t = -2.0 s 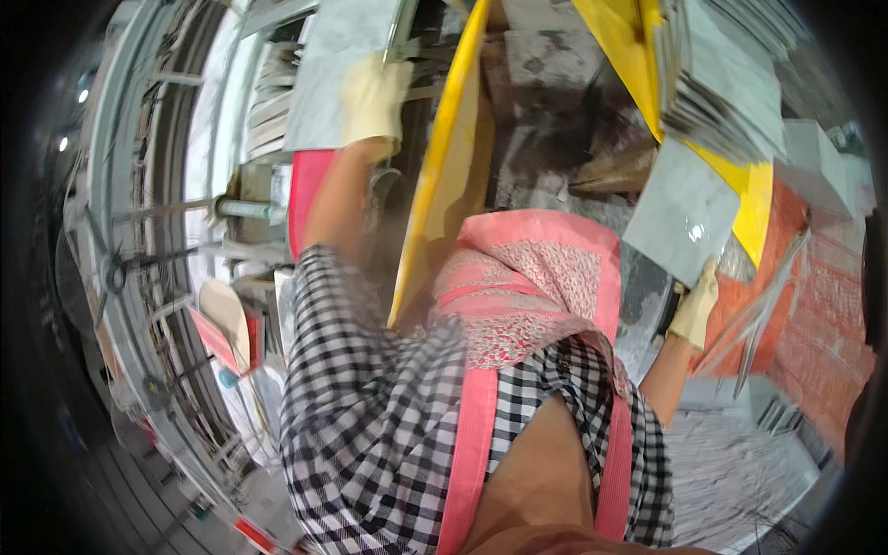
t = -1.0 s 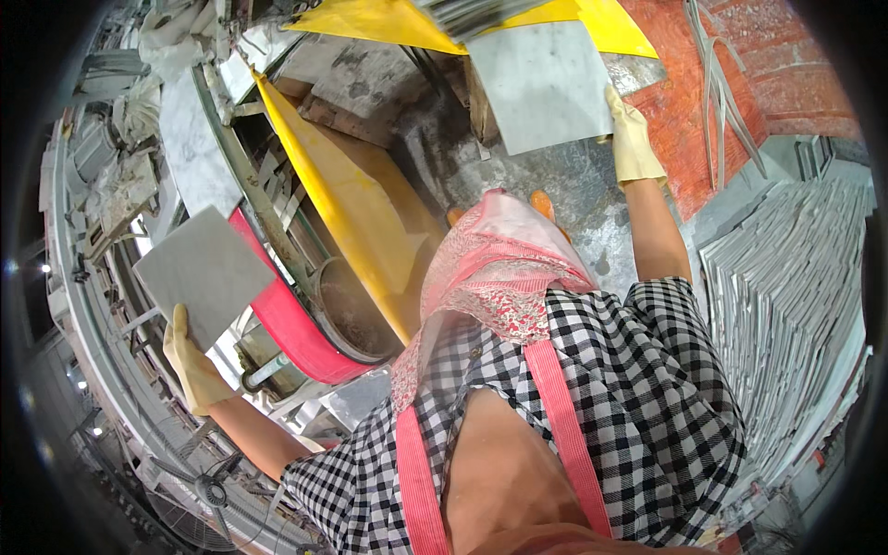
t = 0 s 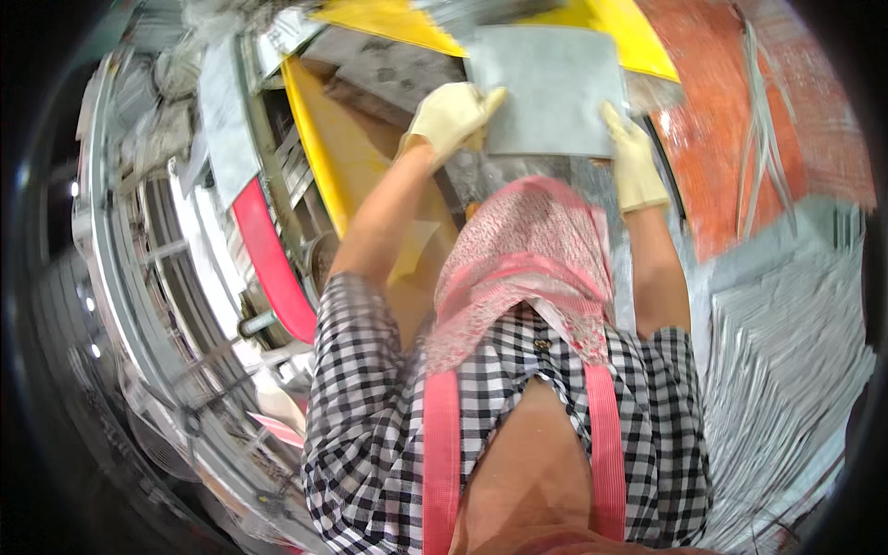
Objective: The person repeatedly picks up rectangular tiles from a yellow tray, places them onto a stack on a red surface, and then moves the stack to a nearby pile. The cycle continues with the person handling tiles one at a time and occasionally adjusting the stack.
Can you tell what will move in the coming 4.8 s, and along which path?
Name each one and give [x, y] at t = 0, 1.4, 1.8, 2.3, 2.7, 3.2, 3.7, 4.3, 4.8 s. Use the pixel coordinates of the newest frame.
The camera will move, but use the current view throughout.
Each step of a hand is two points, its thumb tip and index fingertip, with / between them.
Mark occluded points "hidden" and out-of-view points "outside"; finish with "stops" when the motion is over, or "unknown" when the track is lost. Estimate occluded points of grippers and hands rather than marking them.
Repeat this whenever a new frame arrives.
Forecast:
stack of grey marble tiles: [548, 94] [668, 146] [670, 151] [627, 108] [562, 82] [572, 77] [624, 98] [611, 96] [608, 99]
grey marble tile: [547, 90] [679, 141] [681, 145] [634, 100] hidden hidden hidden hidden hidden
veined white marble tile: [232, 146] [269, 172] [265, 172] [352, 151] [558, 77] [538, 76] [632, 85] [616, 88] [615, 92]
left hand: [501, 91]/[477, 123] [245, 228]/[255, 224] [221, 209]/[228, 206] [304, 203]/[299, 193] [501, 109]/[515, 105] [489, 81]/[468, 96] [261, 148]/[252, 131] [265, 140]/[260, 147] [263, 146]/[257, 155]
right hand: [603, 107]/[593, 109] [716, 156]/[703, 159] [716, 155]/[704, 162] [695, 119]/[675, 129] [655, 84]/[622, 91] [627, 84]/[627, 100] [659, 74]/[672, 94] [646, 76]/[656, 101] [650, 86]/[659, 101]

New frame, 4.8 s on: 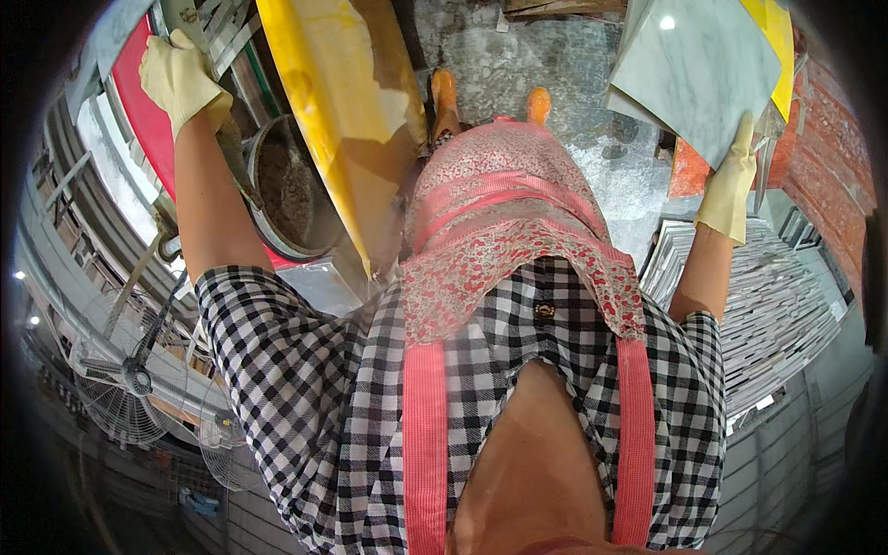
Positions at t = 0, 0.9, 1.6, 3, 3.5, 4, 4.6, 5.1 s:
stack of grey marble tiles: [685, 76] [674, 47] [674, 36] [670, 32] stops
veined white marble tile: [695, 75] [685, 45] [683, 35] [678, 32] stops
left hand: [177, 32]/[167, 45] [196, 18]/[180, 31] [201, 11]/[186, 24] [207, 11]/[184, 29] [206, 13]/[183, 31] [204, 12]/[185, 31] [197, 9]/[173, 23] [191, 14]/[184, 22]
right hand: [746, 112]/[730, 110] [735, 96]/[712, 98] [732, 85]/[708, 89] [726, 85]/[702, 87] stops

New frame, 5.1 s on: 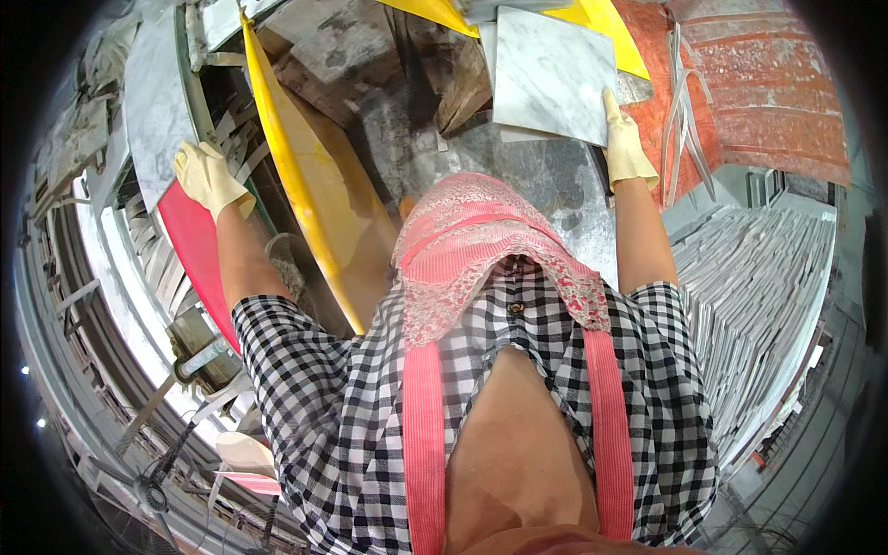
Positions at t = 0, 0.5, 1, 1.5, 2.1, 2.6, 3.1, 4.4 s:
stack of grey marble tiles: [549, 79] [556, 87] [558, 89] [559, 93] [541, 79] [555, 81] [574, 83] [591, 99]
mottled white marble tile: [158, 142] [158, 142] [163, 158] [150, 155] [412, 67] [568, 81] [579, 79] [597, 96]
left hand: [201, 142]/[195, 149] [182, 177]/[188, 170] [189, 156]/[202, 152] [159, 162]/[176, 144] [327, 152]/[335, 142] [553, 110]/[534, 129] [403, 16]/[405, 41] [167, 100]/[183, 97]
right hand: [604, 92]/[598, 109] [611, 98]/[597, 109] [615, 100]/[600, 110] [616, 106]/[602, 118] [602, 95]/[588, 104] [619, 97]/[588, 94] [626, 97]/[603, 102] [643, 112]/[628, 115]

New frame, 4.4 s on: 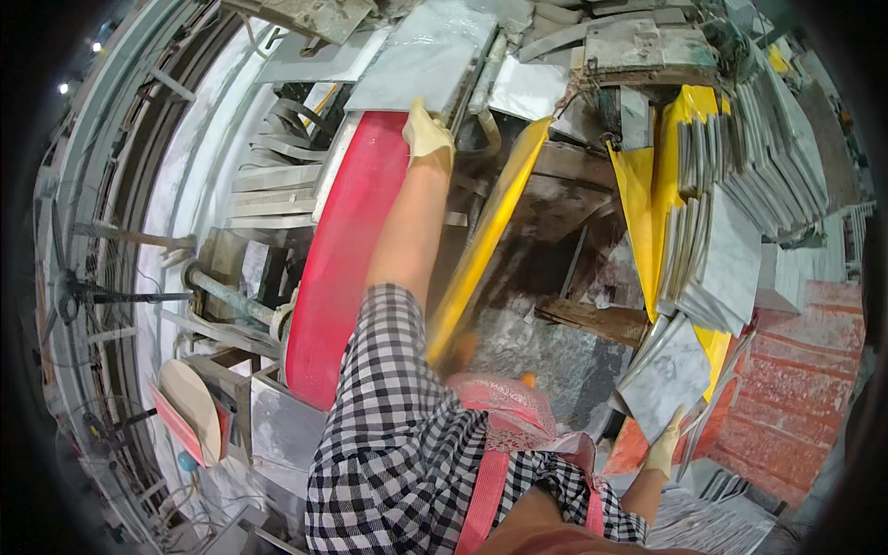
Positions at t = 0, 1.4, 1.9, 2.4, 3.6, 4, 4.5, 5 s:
stack of grey marble tiles: [659, 377] [685, 352] [672, 360] [663, 375] [644, 365] [648, 366] [685, 406] [722, 444]
pale grey marble tile: [407, 79] [678, 381] [669, 372] [666, 392] [662, 379] [669, 380] [705, 424] [737, 454]
left hand: [414, 95]/[427, 111] [668, 394]/[660, 386] [636, 362]/[643, 350] [679, 338]/[656, 319] [639, 337]/[599, 302] [639, 335]/[601, 314] [680, 384]/[657, 364] [726, 426]/[715, 419]
right hand: [684, 409]/[671, 400] [695, 388]/[678, 377] [692, 386]/[673, 374] [682, 397]/[667, 385] [672, 396]/[651, 382] [677, 401]/[655, 385] [707, 437]/[690, 419] [730, 464]/[724, 455]

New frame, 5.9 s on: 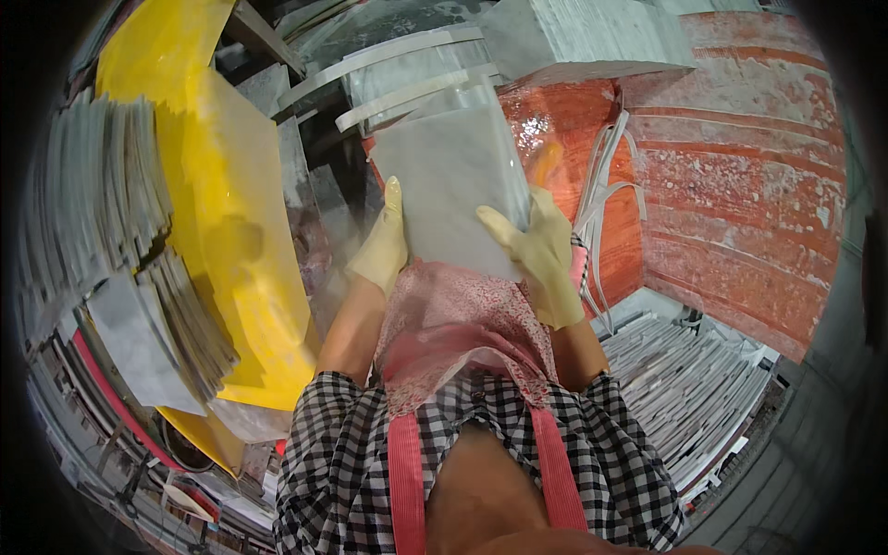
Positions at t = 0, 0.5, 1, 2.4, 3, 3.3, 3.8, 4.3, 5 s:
stack of grey marble tiles: [451, 191] [480, 63] [483, 33] [510, 61] [514, 57] [556, 34] [528, 49] [535, 51] [543, 52]
left hand: [392, 176]/[430, 177] [428, 80]/[443, 88] [449, 48]/[453, 59] outside/[481, 17] outside/[471, 12] outside/[508, 2] outside/[500, 2] outside/[505, 4] [552, 18]/[527, 15]
right hand: [478, 211]/[513, 197] [486, 97]/[516, 94] [486, 68]/[524, 50] [530, 116]/[510, 109] [546, 102]/[523, 94] [563, 71]/[555, 78] [538, 113]/[519, 110] [550, 111]/[527, 92] [545, 113]/[523, 108]

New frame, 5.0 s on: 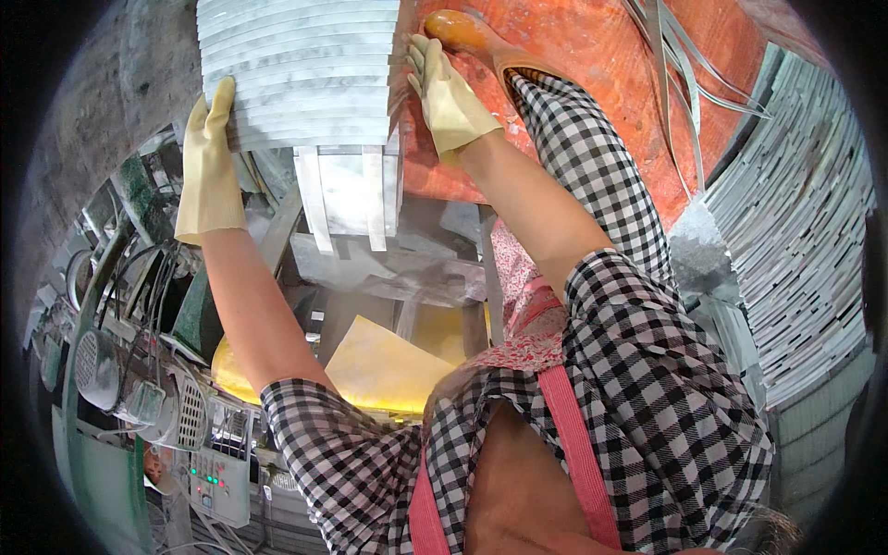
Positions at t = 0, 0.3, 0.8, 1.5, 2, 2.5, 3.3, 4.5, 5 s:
stack of grey marble tiles: [305, 118] [299, 128] [279, 132] stops
left hand: [228, 77]/[236, 75] [209, 91]/[220, 93] [178, 111]/[203, 104] [182, 100]/[212, 107] [179, 100]/[198, 104] [177, 98]/[196, 103] [178, 92]/[183, 102] [423, 371]/[422, 355] [461, 343]/[461, 323]
right hand: [436, 53]/[416, 52] [379, 67]/[385, 48] [462, 67]/[452, 74] [456, 76]/[453, 86] [437, 64]/[413, 69] [432, 53]/[421, 60] [422, 20]/[416, 16] [714, 223]/[706, 226] [679, 293]/[672, 274]

